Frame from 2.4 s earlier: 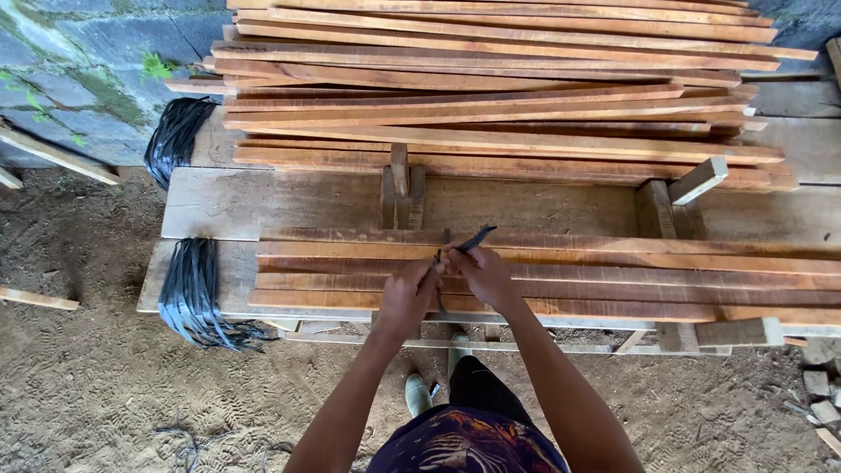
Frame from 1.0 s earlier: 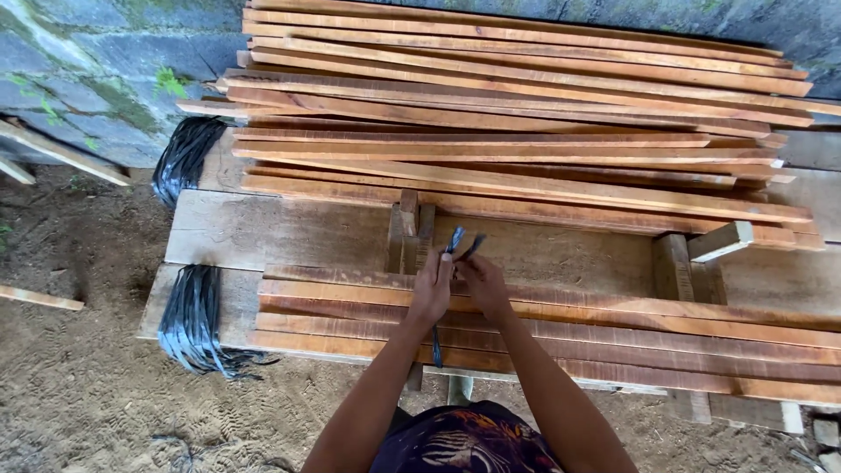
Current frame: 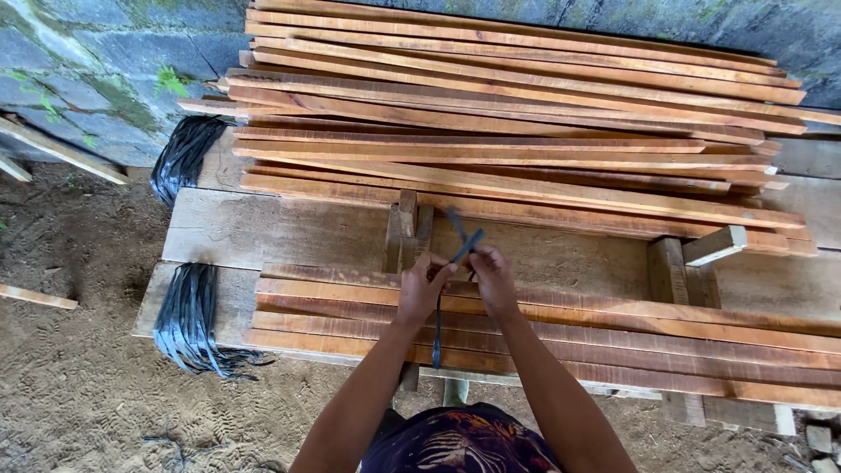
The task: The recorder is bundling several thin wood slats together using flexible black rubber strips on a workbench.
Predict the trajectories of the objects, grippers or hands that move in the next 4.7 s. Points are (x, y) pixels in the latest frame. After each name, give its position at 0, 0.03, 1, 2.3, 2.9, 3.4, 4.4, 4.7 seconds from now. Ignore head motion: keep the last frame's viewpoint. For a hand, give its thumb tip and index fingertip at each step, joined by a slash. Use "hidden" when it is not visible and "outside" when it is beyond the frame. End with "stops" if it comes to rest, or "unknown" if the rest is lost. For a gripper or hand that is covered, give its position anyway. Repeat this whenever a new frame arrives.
left hand: (453, 265)/(447, 267) (454, 267)/(448, 268) (448, 269)/(448, 275) (439, 264)/(445, 273) (434, 276)/(425, 275) (440, 273)/(435, 282) (434, 256)/(443, 268) (436, 267)/(443, 282)
right hand: (474, 255)/(472, 251) (470, 257)/(467, 253) (457, 267)/(452, 262) (458, 282)/(445, 271) (458, 273)/(457, 273) (451, 254)/(449, 249) (465, 226)/(462, 231) (472, 234)/(462, 239)

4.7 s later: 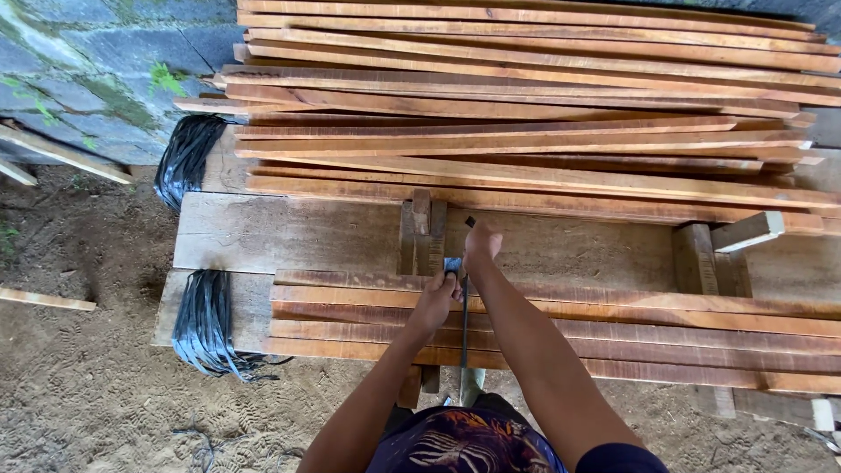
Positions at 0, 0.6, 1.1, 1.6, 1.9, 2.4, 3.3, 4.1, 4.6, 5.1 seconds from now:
left hand: (449, 273)/(457, 287) (444, 279)/(454, 296) (445, 288)/(452, 291) (454, 280)/(464, 299) (454, 289)/(461, 301) (458, 291)/(468, 310) (446, 289)/(445, 300) (450, 289)/(454, 302) (458, 297)/(467, 303) (458, 291)/(457, 288)
right hand: (483, 231)/(474, 235) (454, 237)/(451, 253) (453, 255)/(458, 241) (484, 236)/(478, 247) (478, 231)/(476, 243) (468, 241)/(469, 254) (457, 244)/(466, 251) (462, 243)/(462, 245) (456, 243)/(451, 258) (481, 231)/(488, 238)

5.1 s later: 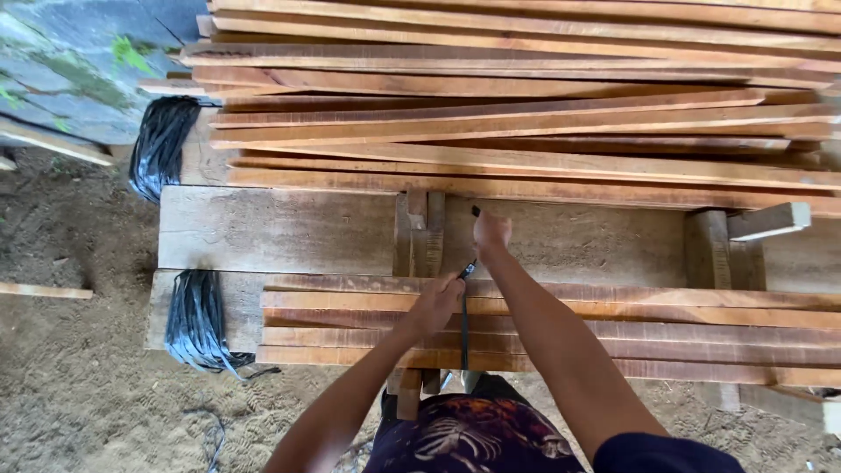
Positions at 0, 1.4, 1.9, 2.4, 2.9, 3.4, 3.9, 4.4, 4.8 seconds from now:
black rubber strip: (464, 294) (465, 318) (469, 315) (465, 322) (471, 327) (471, 317) stops
left hand: (459, 282)/(457, 277) (452, 283)/(452, 288) (455, 273)/(457, 273) (459, 281)/(458, 271) (467, 289)/(466, 288) (475, 289)/(467, 283) (466, 290)/(461, 284) (463, 297)/(450, 293) (459, 294)/(443, 293)
right hand: (482, 216)/(490, 222) (460, 304)/(461, 289) (480, 303)/(473, 293) (493, 292)/(471, 295) (461, 260)/(448, 269) (475, 306)/(477, 283) (467, 299)/(466, 289) (468, 295)/(464, 284) (465, 283)/(479, 299)

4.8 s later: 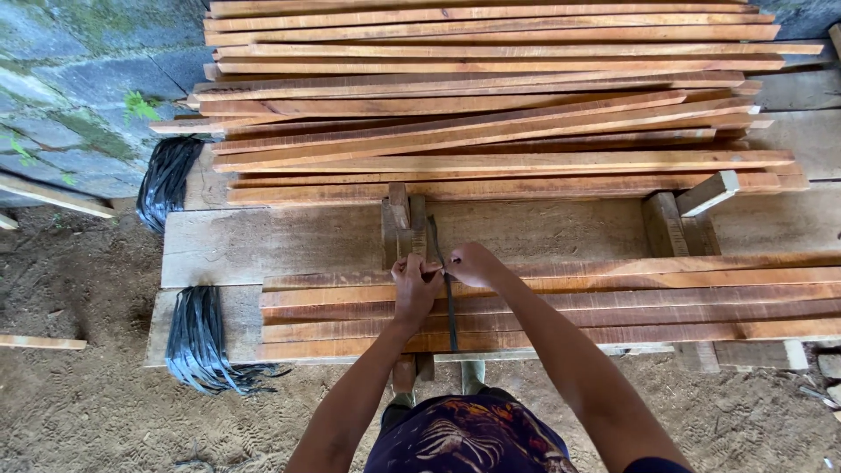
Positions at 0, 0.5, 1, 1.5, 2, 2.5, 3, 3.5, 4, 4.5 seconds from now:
left hand: (440, 274)/(425, 272) (438, 270)/(439, 265) (441, 271)/(440, 266) (441, 273)/(436, 282) (441, 284)/(434, 294) (407, 276)/(409, 273) (397, 270)/(388, 269) (396, 289)/(390, 263) (399, 311)/(393, 280) (351, 331)/(353, 316)
right hand: (445, 264)/(460, 278) (448, 265)/(452, 261) (447, 264)/(455, 258) (444, 251)/(448, 250) (441, 237)/(442, 243) (466, 244)/(478, 244) (497, 263)/(503, 267) (501, 268)/(510, 257) (501, 288)/(517, 262) (496, 286)/(510, 264)

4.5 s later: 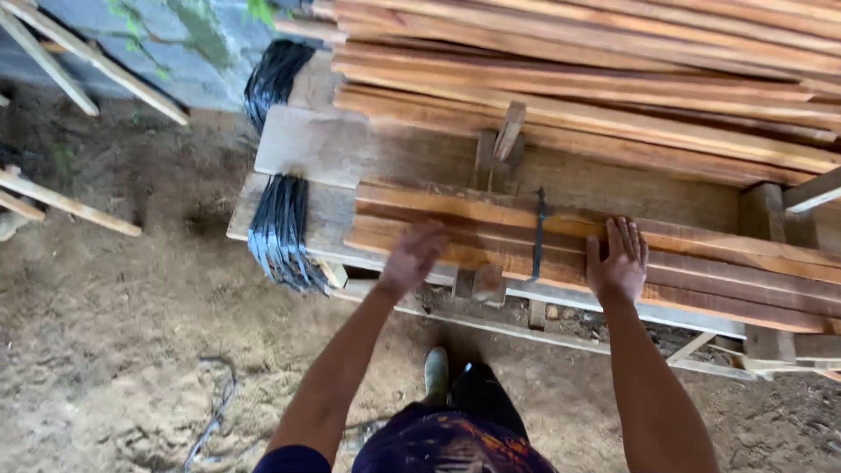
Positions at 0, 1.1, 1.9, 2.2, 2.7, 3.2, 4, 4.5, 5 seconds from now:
black rubber strip: hidden (269, 230) (297, 183) (402, 232) (573, 256) (680, 291) (775, 266) (757, 245) (740, 246)
left hand: (435, 249)/(442, 235) (271, 239)/(276, 234) (305, 209)/(296, 234) (407, 245)/(396, 263) (581, 284)/(590, 268) (695, 304)/(701, 293) (726, 277)/(740, 270) (744, 305)/(728, 261) (729, 295)/(712, 261)
right hand: (590, 239)/(608, 221) (592, 245)/(607, 229) (600, 248)/(616, 232) (604, 249)/(622, 233) (610, 290)/(600, 265) (735, 327)/(716, 310) (793, 286)/(783, 276) (760, 236)/(752, 244) (738, 245)/(733, 256)

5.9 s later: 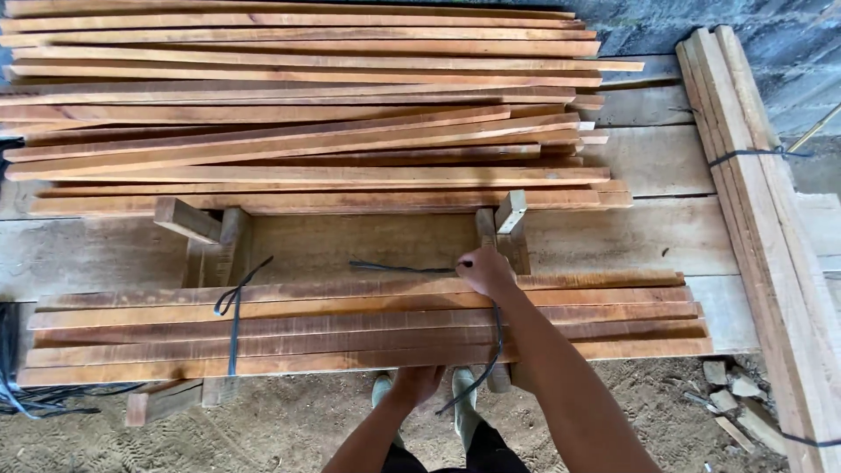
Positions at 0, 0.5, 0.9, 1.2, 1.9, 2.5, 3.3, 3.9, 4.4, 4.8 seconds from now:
black rubber strip: (473, 269) (482, 289) (479, 285) (501, 299) (483, 324) (473, 310) (475, 288) (481, 294) (482, 316) (478, 315)
left hand: (447, 366)/(449, 354) (468, 349)/(466, 341) (469, 367)/(472, 356) (472, 396)/(483, 386) (471, 406)/(478, 398) (466, 305)/(473, 300) (479, 275)/(474, 274) (488, 298)/(485, 293) (479, 296)/(482, 302) (478, 293)/(486, 304)
right hand: (463, 266)/(465, 268) (458, 263)/(465, 270) (463, 258)/(466, 261) (492, 271)/(488, 275) (499, 321)/(489, 309) (483, 267)/(480, 269) (484, 276)/(479, 266) (487, 268)/(483, 273) (499, 301)/(492, 300) (496, 297)/(483, 291)

